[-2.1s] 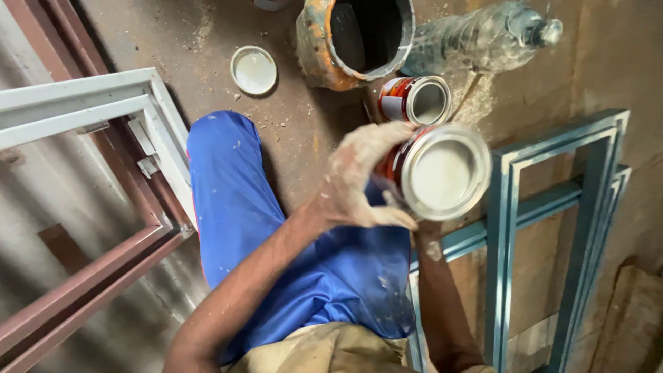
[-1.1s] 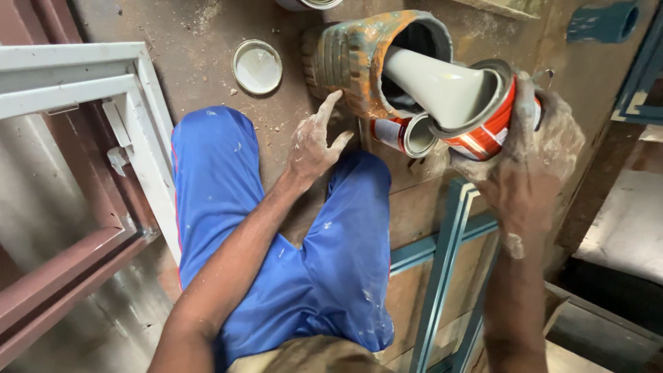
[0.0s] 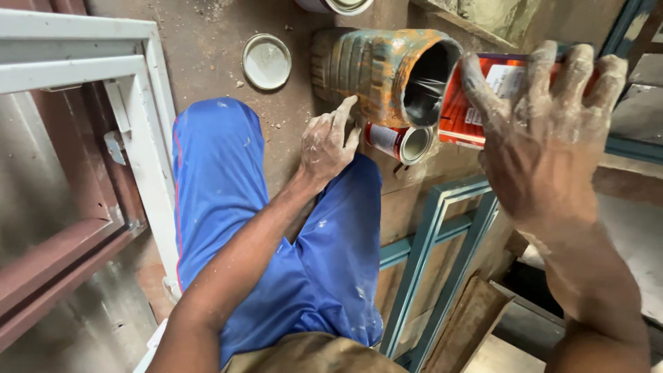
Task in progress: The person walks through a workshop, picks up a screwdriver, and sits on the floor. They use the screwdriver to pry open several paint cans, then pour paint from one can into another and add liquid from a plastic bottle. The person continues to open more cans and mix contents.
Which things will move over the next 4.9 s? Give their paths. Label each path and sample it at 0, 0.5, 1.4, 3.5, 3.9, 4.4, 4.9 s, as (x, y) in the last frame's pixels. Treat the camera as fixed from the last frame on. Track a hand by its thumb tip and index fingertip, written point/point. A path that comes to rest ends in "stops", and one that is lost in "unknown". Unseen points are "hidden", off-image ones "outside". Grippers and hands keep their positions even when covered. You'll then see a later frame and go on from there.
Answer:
red paint can: (502, 100) (504, 100) (464, 132) (417, 170) stops
clear plastic bottle: hidden hidden hidden (506, 138) (417, 256) (374, 285) (328, 194)
left hand: (356, 129)/(351, 95) (357, 130)/(353, 96) (349, 129)/(345, 93) (474, 151)/(507, 121) (397, 282)/(448, 254) (332, 284)/(372, 246) (323, 217)/(345, 157)
right hand: (492, 118)/(465, 49) (486, 120)/(474, 53) (428, 160)/(512, 93) (475, 265)/(486, 254) (455, 300)/(476, 309) (405, 313)/(411, 302) (365, 187)/(389, 159)

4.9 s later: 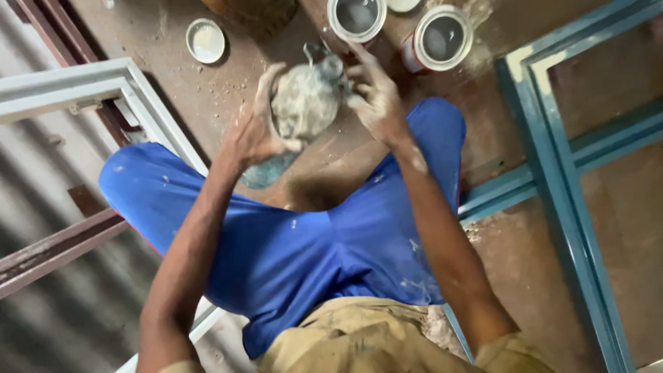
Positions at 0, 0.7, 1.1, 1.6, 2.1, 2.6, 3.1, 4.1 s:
clear plastic bottle: (295, 116) (292, 93) (288, 92) (283, 89) (274, 92) (269, 94) (271, 95) (293, 131)
left hand: (302, 142)/(278, 65) (306, 104)/(269, 33) (303, 102)/(273, 35) (299, 100)/(274, 31) (285, 100)/(265, 32) (279, 102)/(257, 31) (276, 105)/(254, 35) (317, 153)/(322, 86)
right hand: (354, 96)/(353, 46) (345, 63)/(330, 53) (337, 63)/(320, 56) (335, 65)/(315, 57) (312, 71)/(299, 61) (308, 73)/(294, 64) (308, 72)/(298, 61) (362, 136)/(353, 109)

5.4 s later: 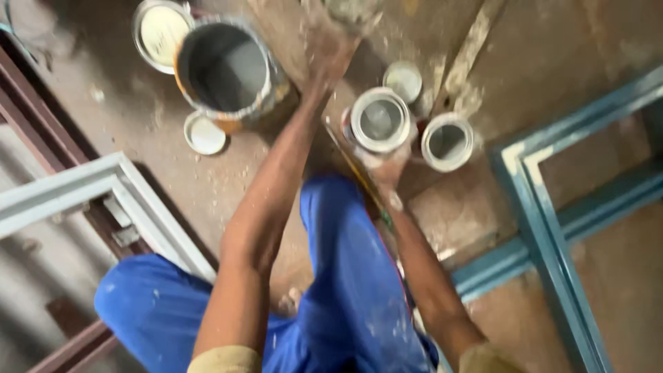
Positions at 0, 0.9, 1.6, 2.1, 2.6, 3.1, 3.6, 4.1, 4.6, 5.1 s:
red paint can: (378, 122) (445, 145) (410, 150) (389, 157) (363, 140) hidden hidden hidden hidden hidden
clear plastic bottle: (350, 12) (323, 59) stops
left hand: (364, 40)/(340, 26) (299, 202)/(309, 172) (252, 172)/(237, 138) (254, 171)/(238, 139) (252, 174)/(235, 138) (255, 176)/(235, 140) (256, 175)/(235, 142) (146, 171)/(195, 121) (74, 227)/(161, 148) (180, 178)/(186, 125)
right hand: (356, 139)/(393, 110) (411, 159)/(485, 113) (404, 158)/(469, 109) (382, 164)/(436, 108) (359, 149)/(407, 86) unknown

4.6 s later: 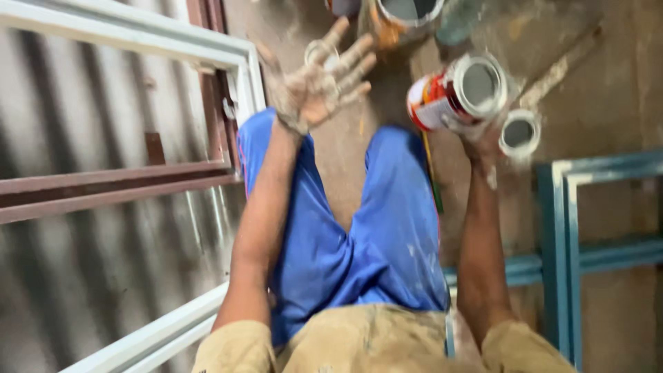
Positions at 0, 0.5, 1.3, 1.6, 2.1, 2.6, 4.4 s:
yellow screwdriver with green handle: (430, 166) (430, 166) (430, 166) (430, 166) (430, 166) (430, 166) (449, 226)
small paint can with cream lid: (344, 6) hidden hidden hidden hidden hidden (310, 46)
left hand: (267, 46)/(345, 23) (326, 63)/(344, 29) (315, 56)/(308, 35) (325, 65)/(316, 44) (340, 78)/(328, 46) (331, 120)/(319, 77) (295, 86)/(312, 45)

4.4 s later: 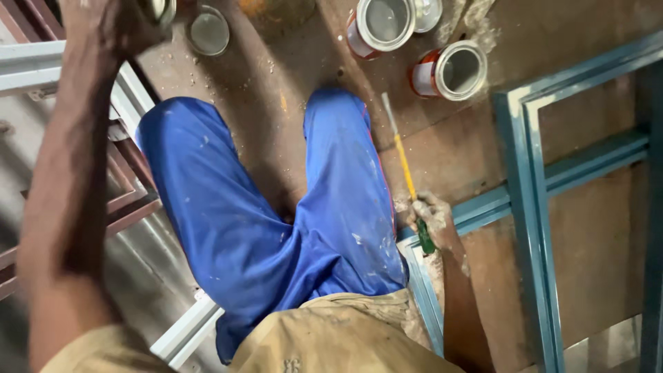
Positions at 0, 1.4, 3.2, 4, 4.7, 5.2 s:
yellow screwdriver with green handle: (408, 176) (448, 289) (375, 136) (376, 141) (370, 143) (344, 159)
small paint can with cream lid: (155, 12) (265, 144) (282, 102) (286, 112) (278, 111) (286, 116)
left hand: (177, 64)/(170, 3) (358, 259)/(355, 259) (299, 129)/(289, 83) (297, 129)/(307, 95) (295, 131)/(300, 97) (297, 129)/(304, 108)
right hand: (415, 203)/(408, 200) (494, 297)/(501, 295) (399, 159)/(418, 157) (400, 172)/(419, 169) (392, 172)/(407, 167) (375, 173)/(388, 169)

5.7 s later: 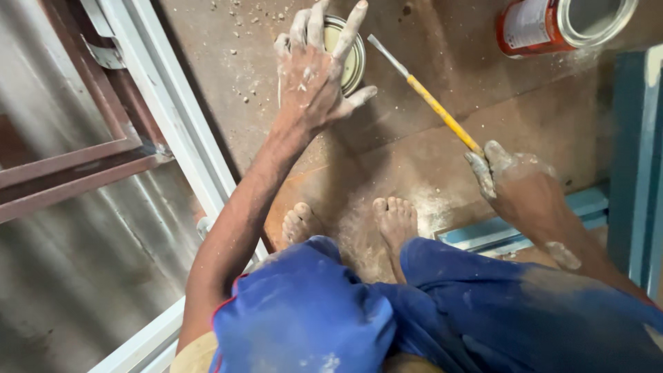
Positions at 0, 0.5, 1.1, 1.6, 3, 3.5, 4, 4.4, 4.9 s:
yellow screwdriver with green handle: (448, 119) (442, 122) (448, 118) (441, 98) (429, 97) (424, 100) (526, 149) (450, 130) (429, 134)
left hand: (366, 96)/(359, 6) (349, 99)/(373, 39) (349, 96)/(369, 47) (341, 97)/(367, 38) (353, 94)/(374, 27) (349, 97)/(365, 38) (357, 89)/(370, 16) (343, 100)/(285, 5) (332, 101)/(325, 8)
right hand: (472, 162)/(491, 166) (477, 178)/(492, 164) (483, 157)/(500, 155) (474, 127)/(494, 132) (439, 117)/(458, 123) (434, 125)/(454, 131) (525, 168)/(535, 178) (457, 154)/(460, 166) (438, 155)/(444, 166)

